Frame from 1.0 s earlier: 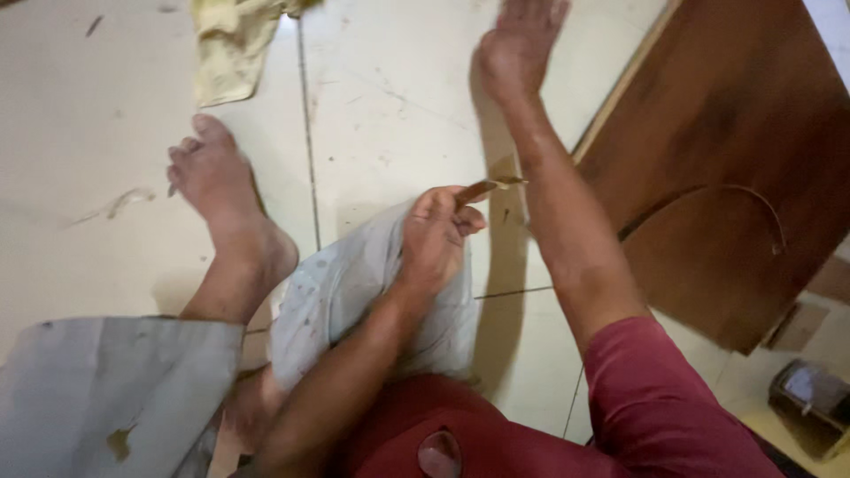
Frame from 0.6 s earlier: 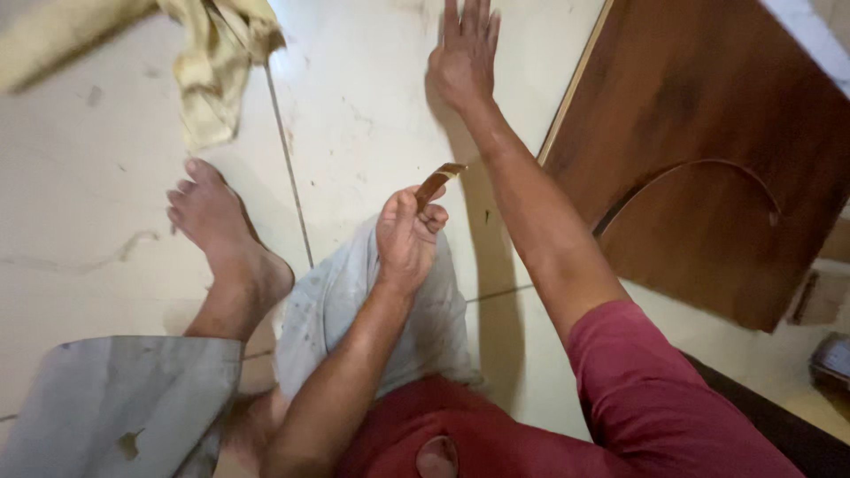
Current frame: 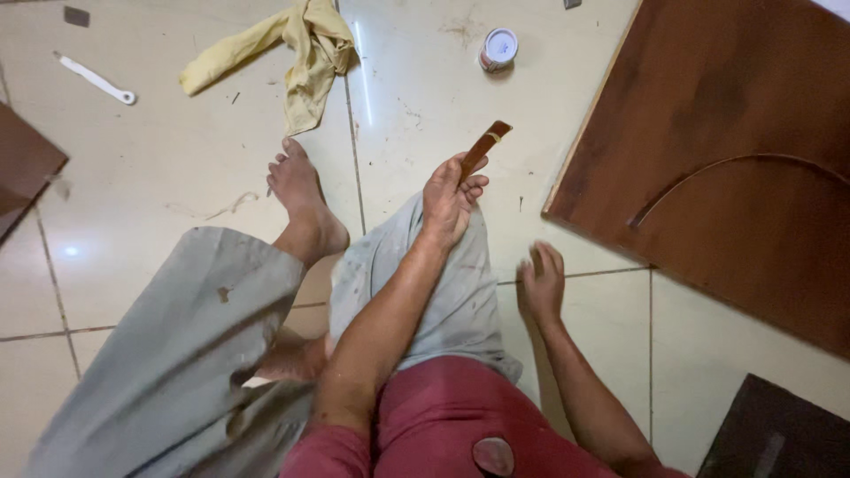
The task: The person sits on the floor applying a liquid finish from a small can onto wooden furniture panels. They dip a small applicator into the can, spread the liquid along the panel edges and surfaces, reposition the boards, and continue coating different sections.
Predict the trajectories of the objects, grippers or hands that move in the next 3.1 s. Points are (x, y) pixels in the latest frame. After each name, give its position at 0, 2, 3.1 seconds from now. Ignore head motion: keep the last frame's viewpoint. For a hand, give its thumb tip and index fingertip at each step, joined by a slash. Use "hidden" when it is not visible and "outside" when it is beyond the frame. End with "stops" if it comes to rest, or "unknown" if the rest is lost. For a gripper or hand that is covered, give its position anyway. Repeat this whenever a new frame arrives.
small can with white lid: (498, 50) hidden outside
right hand: (527, 260)/(537, 240) (535, 285)/(556, 273) (537, 270)/(560, 259)

